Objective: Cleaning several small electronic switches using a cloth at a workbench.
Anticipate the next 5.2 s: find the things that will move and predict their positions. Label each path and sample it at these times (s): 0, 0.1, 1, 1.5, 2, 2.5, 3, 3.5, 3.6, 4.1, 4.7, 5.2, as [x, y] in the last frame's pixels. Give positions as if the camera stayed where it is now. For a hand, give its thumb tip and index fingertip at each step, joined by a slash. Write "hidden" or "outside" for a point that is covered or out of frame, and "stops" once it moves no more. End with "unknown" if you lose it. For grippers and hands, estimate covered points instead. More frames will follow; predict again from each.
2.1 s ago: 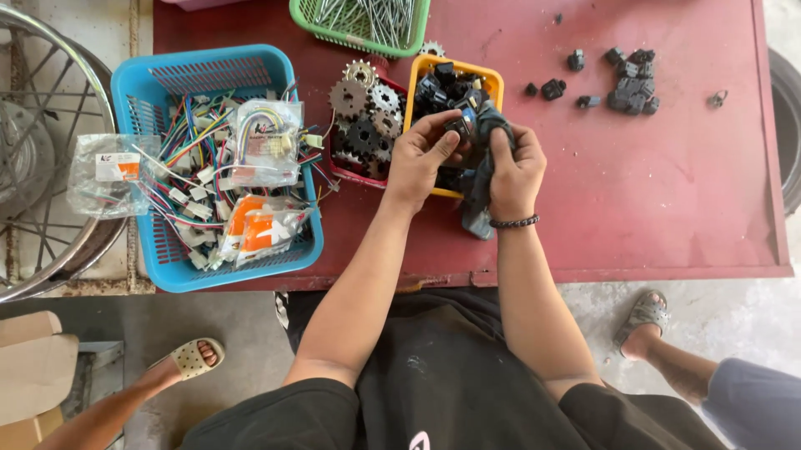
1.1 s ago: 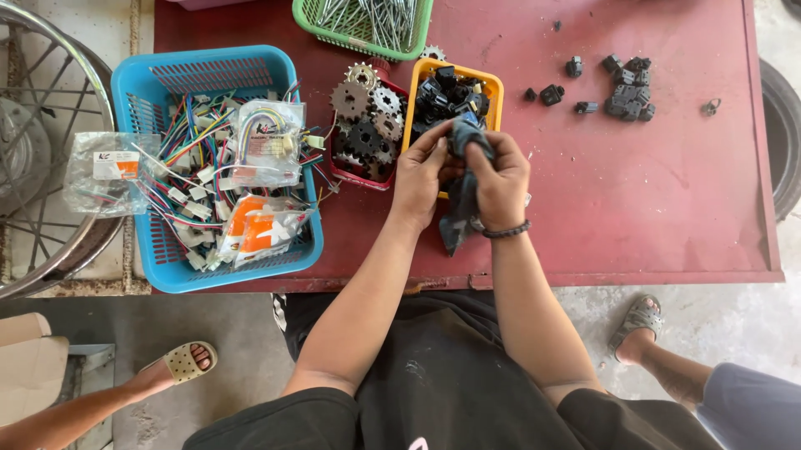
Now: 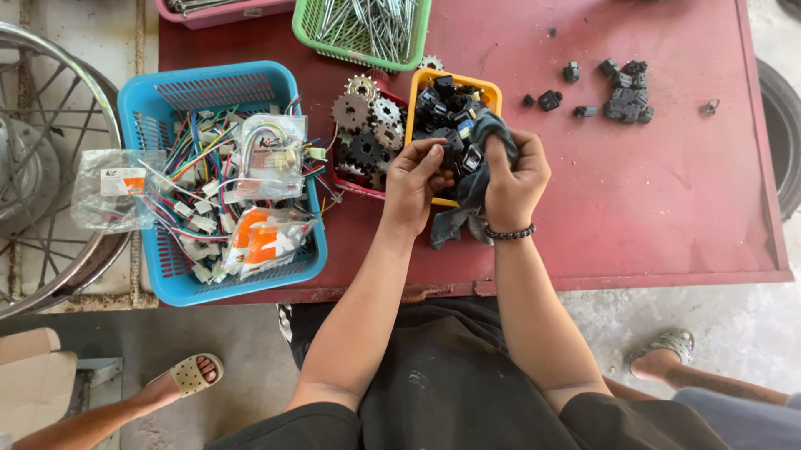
blue-grey cloth: [476, 181] [456, 178] [472, 211] [518, 209] [470, 236] [470, 236] [470, 236] [508, 235] [512, 239] [508, 231] [475, 196] [463, 203]
blue and black switch: [451, 150] [443, 151] [466, 142] [487, 140] stops
pile of small black switches: [626, 94] [626, 94] [626, 94] [626, 94] [645, 125] [573, 138] [545, 139] [548, 151] stops
small black switch: hidden hidden hidden hidden hidden hidden hidden hidden hidden [566, 166] [492, 152] [502, 152]
left hand: [436, 149]/[441, 144] [434, 148]/[438, 142] [486, 149]/[478, 127] [598, 146]/[595, 116] [599, 130]/[581, 94] [570, 154]/[559, 128] [563, 161]/[559, 137] [545, 171]/[538, 159] [544, 182]/[536, 169] [570, 168]/[558, 170] [480, 142]/[496, 140] [508, 158]/[514, 147]
right hand: [492, 137]/[498, 136] [464, 149]/[472, 144] [528, 153]/[526, 151] [616, 152]/[615, 141] [645, 111]/[682, 98] [590, 134]/[590, 121] [560, 154]/[566, 139] [603, 182]/[603, 177] [605, 188]/[605, 183] [602, 176]/[598, 172] [550, 152]/[539, 145] [508, 148]/[499, 145]

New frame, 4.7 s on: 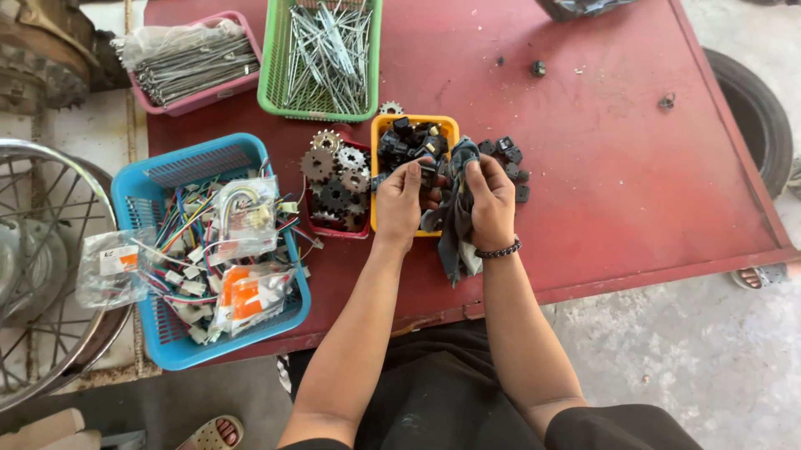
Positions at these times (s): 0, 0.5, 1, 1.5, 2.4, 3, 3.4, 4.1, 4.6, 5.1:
blue-grey cloth: [458, 212] [447, 220] [440, 213] [430, 206] [426, 224] [469, 228] [467, 238] [495, 266] [500, 260] [456, 211]
small black switch: [427, 171] [426, 171] [418, 176] [397, 179] [395, 186] [402, 171] [435, 153] hidden hidden hidden
small black switch: hidden hidden hidden hidden hidden hidden hidden hidden [500, 177] [395, 156]
left hand: [412, 164]/[430, 161] [427, 176]/[440, 165] [415, 181]/[417, 165] [398, 184]/[401, 164] [402, 207]/[404, 177] [403, 173]/[391, 165] [447, 161]/[433, 142] [505, 187]/[503, 186] [501, 188]/[500, 191] [396, 147]/[403, 142]
right hand: [475, 164]/[465, 159] [429, 167]/[423, 165] [430, 158]/[416, 162] [433, 162]/[416, 158] [413, 180]/[403, 184] [478, 175]/[471, 156] [490, 181]/[483, 169] [519, 192]/[518, 185] [524, 187]/[522, 181] [462, 165]/[464, 144]

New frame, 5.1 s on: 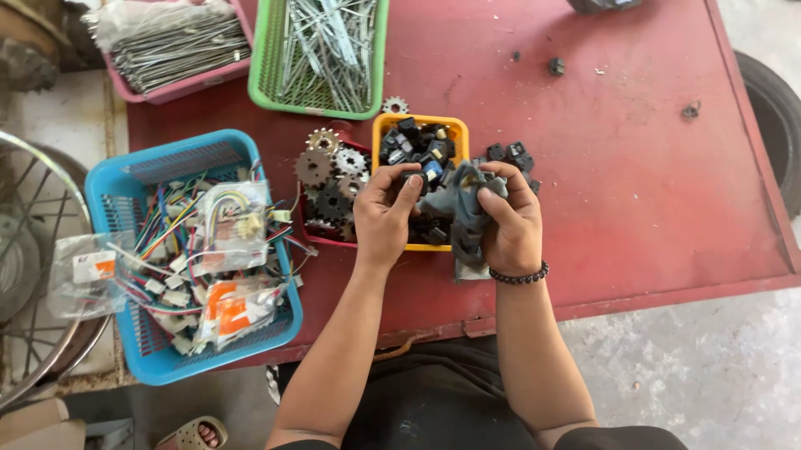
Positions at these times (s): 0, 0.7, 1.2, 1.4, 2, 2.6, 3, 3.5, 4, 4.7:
blue-grey cloth: [466, 212] [421, 220] [421, 218] [419, 216] [417, 245] [458, 249] [481, 244] [530, 221] [519, 220] [450, 246]
small black switch: [412, 183] [409, 185] [412, 186] [411, 186] [401, 191] [397, 167] hidden hidden hidden hidden
small black switch: hidden hidden hidden hidden hidden hidden hidden hidden [515, 165] [433, 194]
left hand: [413, 175]/[420, 167] [411, 189]/[409, 176] [415, 197]/[418, 185] [410, 197]/[413, 186] [405, 198]/[407, 189] [408, 170]/[397, 150] [487, 192]/[486, 175] [521, 190]/[514, 173] [517, 172]/[512, 156] [452, 202]/[450, 182]
right hand: [485, 196]/[488, 171] [415, 200]/[419, 175] [421, 187]/[417, 179] [420, 188]/[415, 186] [398, 204]/[404, 181] [493, 179]/[489, 179] [554, 173]/[519, 169] [582, 187]/[560, 191] [570, 182]/[560, 179] [484, 176]/[482, 170]

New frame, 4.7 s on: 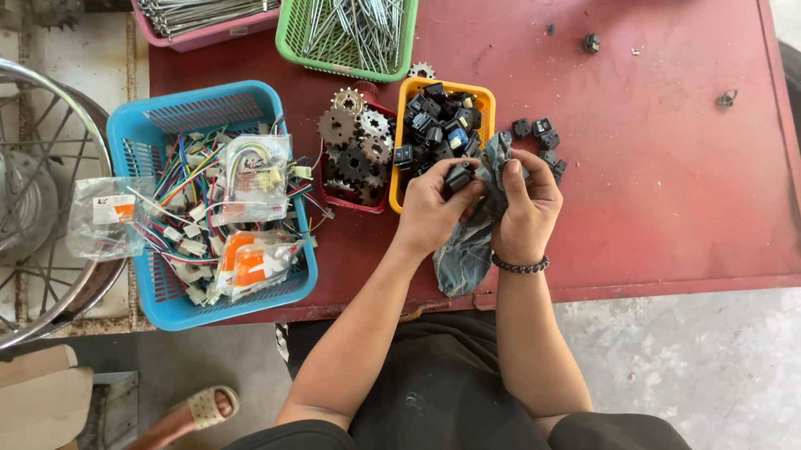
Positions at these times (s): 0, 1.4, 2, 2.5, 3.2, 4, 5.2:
blue-grey cloth: [473, 231] [459, 247] [474, 231] [514, 225] [512, 227] [451, 254] [451, 265]
small black switch: [458, 177] [449, 183] [432, 151] hidden hidden hidden hidden
small black switch: hidden hidden hidden hidden [529, 156] [421, 194] [430, 171]
left hand: [478, 187]/[477, 166] [448, 171]/[462, 177] [455, 156]/[424, 125] [516, 161]/[514, 163] [536, 170]/[527, 145] [435, 216]/[428, 191] [417, 177]/[429, 164]
right hand: [515, 162]/[513, 155] [452, 207]/[452, 157] [528, 166]/[512, 157] [588, 168]/[571, 172] [578, 164]/[566, 169] [424, 197]/[439, 188] [421, 209]/[444, 186]

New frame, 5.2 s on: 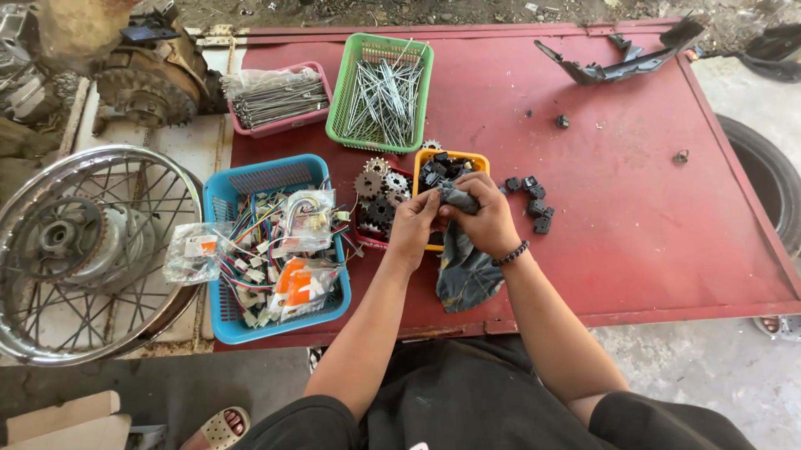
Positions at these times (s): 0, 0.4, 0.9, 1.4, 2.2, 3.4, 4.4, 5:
blue-grey cloth: [463, 256] [461, 258] [461, 258] [456, 251] [443, 260] [453, 260] stops
small black switch: [444, 193] [443, 192] [437, 189] [439, 179] [428, 187] [441, 200] [431, 192] [436, 198]
left hand: [434, 194]/[443, 189] [434, 196]/[441, 187] [431, 195]/[436, 182] [433, 189]/[436, 174] [425, 184]/[429, 180] [449, 205]/[452, 184] [433, 188]/[437, 181] [448, 203]/[452, 187]
right hand: [438, 210]/[454, 193] [435, 211]/[455, 204] [434, 207]/[445, 193] [478, 168]/[449, 170] [435, 204]/[438, 185] [444, 220]/[447, 202] [445, 209]/[449, 209] [447, 206]/[441, 192]

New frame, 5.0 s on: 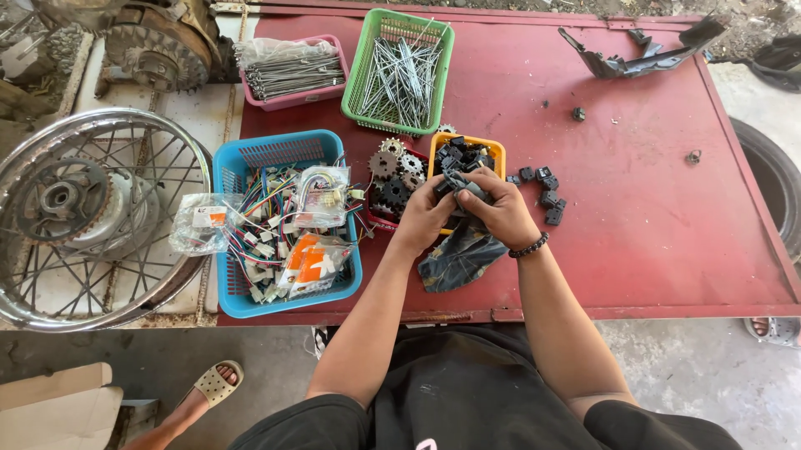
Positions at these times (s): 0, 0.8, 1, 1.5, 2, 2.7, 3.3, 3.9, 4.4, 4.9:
blue-grey cloth: [461, 247] [463, 245] [469, 247] [471, 255] [524, 227] [494, 224] [460, 240] stops
small black switch: [444, 186] [438, 181] [443, 176] [463, 168] hidden hidden hidden hidden hidden hidden
small black switch: hidden hidden hidden hidden hidden [506, 162] [455, 181] [456, 180] [455, 175] [455, 173]
left hand: [457, 191]/[461, 176] [450, 179]/[441, 168] [455, 174]/[443, 170] [470, 176]/[458, 172] [536, 171]/[532, 172] [500, 156]/[513, 150] [466, 187]/[465, 169] [462, 183]/[463, 165] [447, 172]/[460, 154] [446, 176]/[451, 161]
right hand: [459, 194]/[452, 179] [483, 181]/[483, 186] [505, 177]/[500, 185] [494, 196]/[500, 194] [542, 194]/[553, 198] [540, 169]/[537, 161] [477, 179]/[473, 167] [474, 181]/[478, 171] [473, 184]/[474, 175] [460, 186]/[464, 170]

